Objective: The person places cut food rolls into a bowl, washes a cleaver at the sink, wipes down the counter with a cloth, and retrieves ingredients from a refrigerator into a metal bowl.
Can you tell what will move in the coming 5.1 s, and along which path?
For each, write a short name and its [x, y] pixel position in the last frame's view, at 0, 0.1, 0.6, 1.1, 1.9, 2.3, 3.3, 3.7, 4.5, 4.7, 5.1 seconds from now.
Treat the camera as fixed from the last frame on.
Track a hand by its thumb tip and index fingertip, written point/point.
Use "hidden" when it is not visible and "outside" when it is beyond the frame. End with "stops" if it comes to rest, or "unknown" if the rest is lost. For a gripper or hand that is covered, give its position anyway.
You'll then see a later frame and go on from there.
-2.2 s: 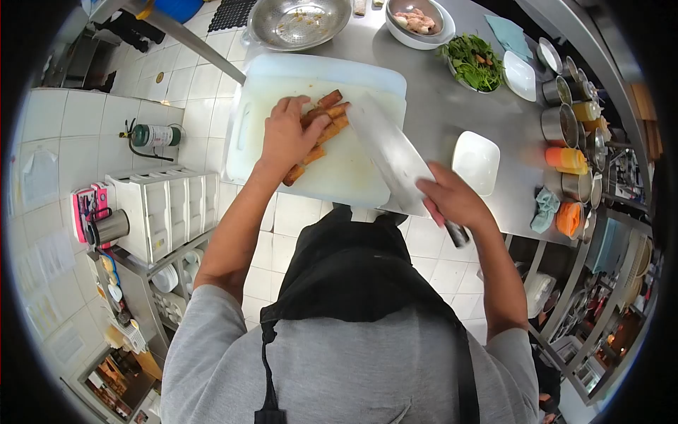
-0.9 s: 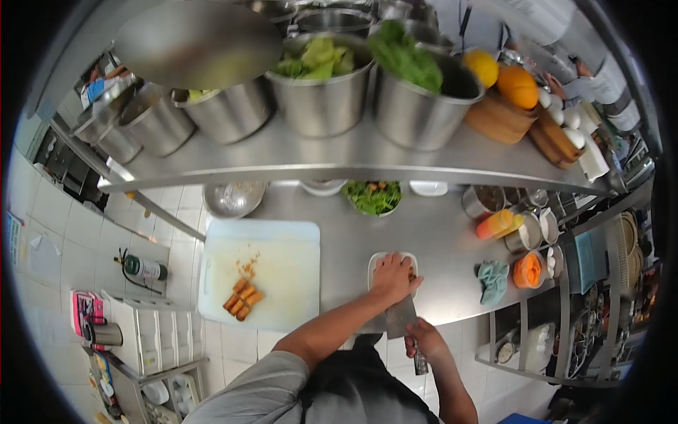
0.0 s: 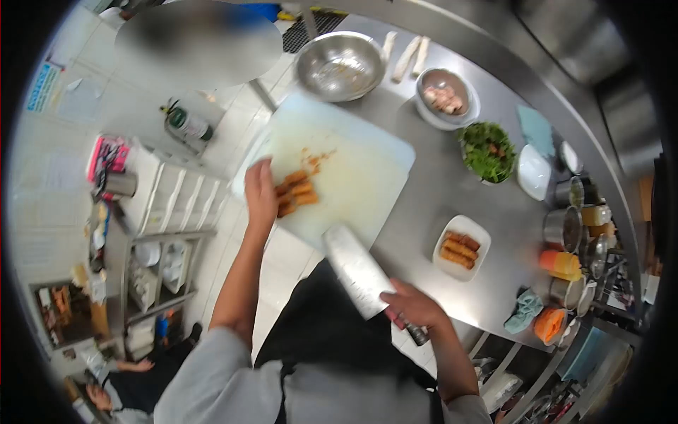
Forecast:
steel cleaver: [362, 278] [353, 273] [330, 257] [324, 242] [465, 325] [488, 322] [330, 231] [332, 258] [305, 194] [344, 205] [305, 170]
white rectangular bowl: [461, 248] [461, 248] [461, 248] [461, 248] [461, 248] [460, 246] [125, 260] [112, 263] [102, 249] [102, 249] hidden
bunch of cut fried rolls: [460, 249] [460, 249] [460, 249] [460, 249] [465, 244] [467, 241] [124, 259] [112, 263] [102, 249] [102, 249] hidden
bunch of cut fried rolls: [295, 193] [295, 193] [300, 179] [307, 178] [497, 255] [465, 254] [124, 261] [112, 264] [101, 250] [101, 250] hidden
left hand: [264, 170]/[267, 162] [272, 181]/[274, 170] [316, 184]/[297, 164] [320, 179]/[306, 165] [498, 259]/[499, 241] [441, 259]/[439, 264] [134, 274]/[138, 269] [120, 271]/[123, 267] [174, 242]/[179, 240] [160, 214]/[165, 215] [164, 187]/[170, 188]
right hand: [382, 297]/[384, 300] [373, 290]/[377, 295] [347, 275]/[349, 281] [333, 253]/[337, 258] [470, 352]/[464, 350] [490, 350]/[486, 340] [320, 262]/[347, 249] [320, 274]/[345, 264] [288, 215]/[317, 209] [323, 218]/[352, 219] [293, 192]/[320, 183]

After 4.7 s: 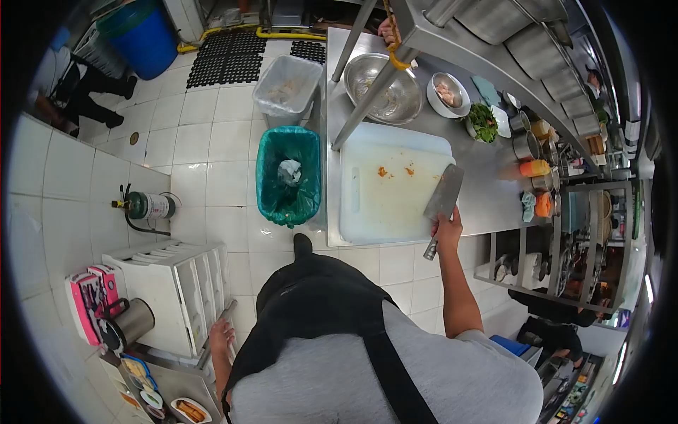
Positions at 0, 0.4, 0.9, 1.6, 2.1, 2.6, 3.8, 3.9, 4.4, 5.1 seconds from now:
steel cleaver: [444, 197] [405, 186] [330, 199] [436, 237] [346, 215] [275, 180] [229, 31] [219, 10] outside outside
left hand: [223, 321]/[224, 319] [213, 291]/[214, 287] [154, 216]/[160, 217] [141, 231]/[143, 233] [149, 220]/[152, 223] [138, 185]/[140, 191] [135, 56]/[136, 61] [138, 72]/[140, 75] [158, 24]/[160, 27] outside
right hand: [439, 214]/[450, 204] [412, 207]/[422, 191] [321, 225]/[339, 211] [425, 248]/[442, 248] [339, 242]/[359, 226] [279, 205]/[294, 187] [234, 32]/[239, 33] [225, 11]/[230, 12] outside outside

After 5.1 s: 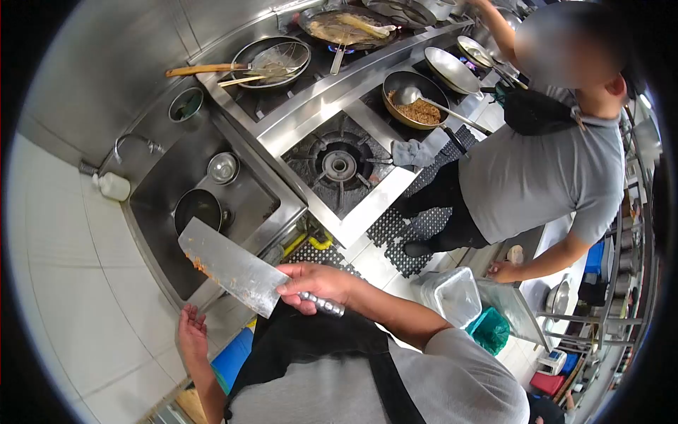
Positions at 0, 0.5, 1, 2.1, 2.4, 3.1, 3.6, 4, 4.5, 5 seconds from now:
steel cleaver: [239, 271] [205, 207] [184, 183] [153, 173] [155, 174] [143, 183] [154, 186] [154, 184] [164, 187] [202, 203]
left hand: [182, 312]/[189, 306] [151, 206]/[159, 199] [155, 153]/[163, 153] [146, 185]/[150, 188] [154, 185]/[163, 187] [148, 194]/[152, 192] [148, 182]/[147, 183] [147, 190]/[145, 188] [146, 165]/[140, 169] [135, 173]/[135, 166]
right hand: [281, 290]/[267, 287] [231, 237]/[229, 235] [195, 202]/[194, 205] [170, 192]/[170, 190] [165, 196]/[167, 193] [144, 192]/[144, 184] [161, 199]/[164, 194] [164, 192]/[163, 198] [176, 204]/[180, 203] [214, 222]/[216, 216]

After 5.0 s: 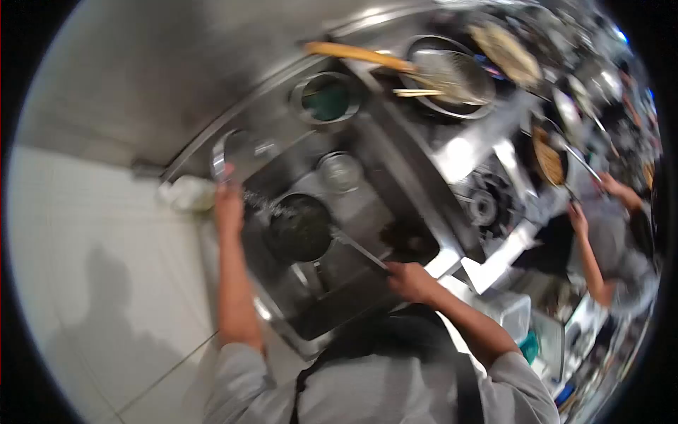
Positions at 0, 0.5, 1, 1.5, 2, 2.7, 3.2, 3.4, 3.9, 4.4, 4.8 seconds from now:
steel cleaver: [362, 250] [435, 289] [486, 354] [433, 402] [474, 407] [532, 415] [562, 409] [573, 375] [578, 356] hidden hidden
chrome faucet handle: [265, 148] [267, 157] [284, 167] hidden hidden hidden hidden hidden hidden hidden hidden
left hand: [234, 183]/[230, 169] [263, 168]/[246, 154] [327, 193]/[320, 174] [536, 367]/[537, 360] [483, 359]/[482, 347] [525, 416]/[519, 416] [559, 398]/[558, 399] [571, 374]/[570, 375] [576, 356]/[574, 356] [577, 386]/[576, 381] [544, 419]/[545, 415]
right hand: [388, 281]/[382, 268] [450, 321]/[444, 302] [481, 374]/[479, 366] [418, 407]/[418, 408] [467, 408]/[465, 408] [518, 421]/[524, 419] outside/[552, 423] outside [551, 419]/[550, 416] [548, 422]/[546, 419] outside

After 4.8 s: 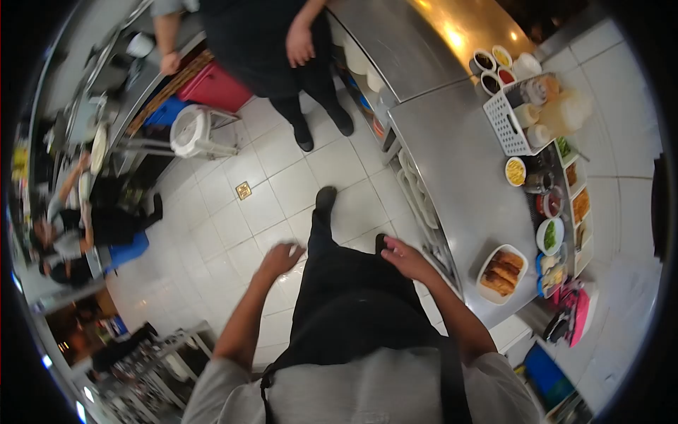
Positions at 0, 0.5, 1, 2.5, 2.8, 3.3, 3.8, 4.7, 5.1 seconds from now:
clear plastic tub: hidden hidden [370, 105] [356, 177] [297, 324] outside outside outside outside
left hand: [305, 250]/[296, 247] [381, 99]/[380, 92] [358, 91]/[364, 102] [364, 85]/[374, 104] [320, 146]/[315, 146] [270, 277]/[272, 268] [314, 305]/[313, 294] [252, 362]/[253, 352] [257, 389]/[255, 377]
right hand: [383, 254]/[387, 241] [372, 139]/[383, 139] [374, 117]/[380, 126] [334, 199]/[340, 199] [283, 328]/[288, 334] [249, 421]/[249, 423] outside outside outside

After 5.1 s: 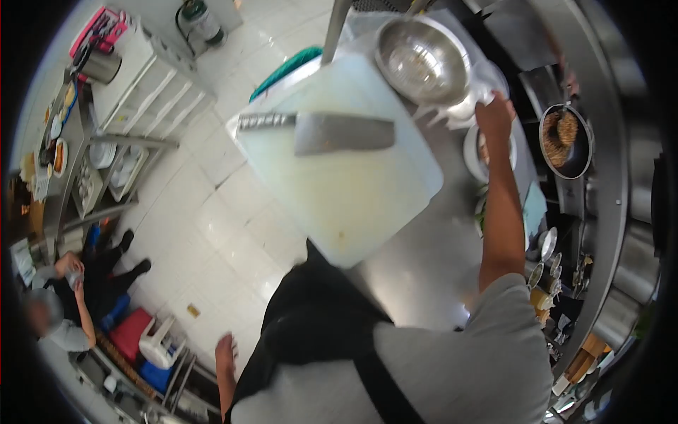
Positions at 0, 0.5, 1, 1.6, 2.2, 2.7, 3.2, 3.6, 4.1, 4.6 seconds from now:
clear plastic tub: [477, 90] [492, 105] stops
crumpled teal cloth: [452, 346] [452, 346] [452, 346] [374, 307] [346, 302] [279, 316] [296, 240] [463, 224] [406, 253] [411, 314]
left hand: [229, 337]/[230, 333] [240, 319]/[238, 314] [196, 242]/[198, 238] [210, 316]/[206, 309] [219, 328]/[217, 324] [211, 313]/[212, 309] [210, 329]/[209, 322] [211, 319]/[211, 315] [215, 318]/[215, 316] [221, 300]/[221, 295]
right hand: [484, 104]/[494, 90] [432, 177]/[438, 156] [430, 345]/[442, 335] [382, 314]/[393, 302] [361, 301]/[359, 285] [299, 307]/[287, 293] [312, 240]/[303, 225] [462, 237]/[471, 221] [401, 266]/[406, 252] [403, 322]/[421, 316]

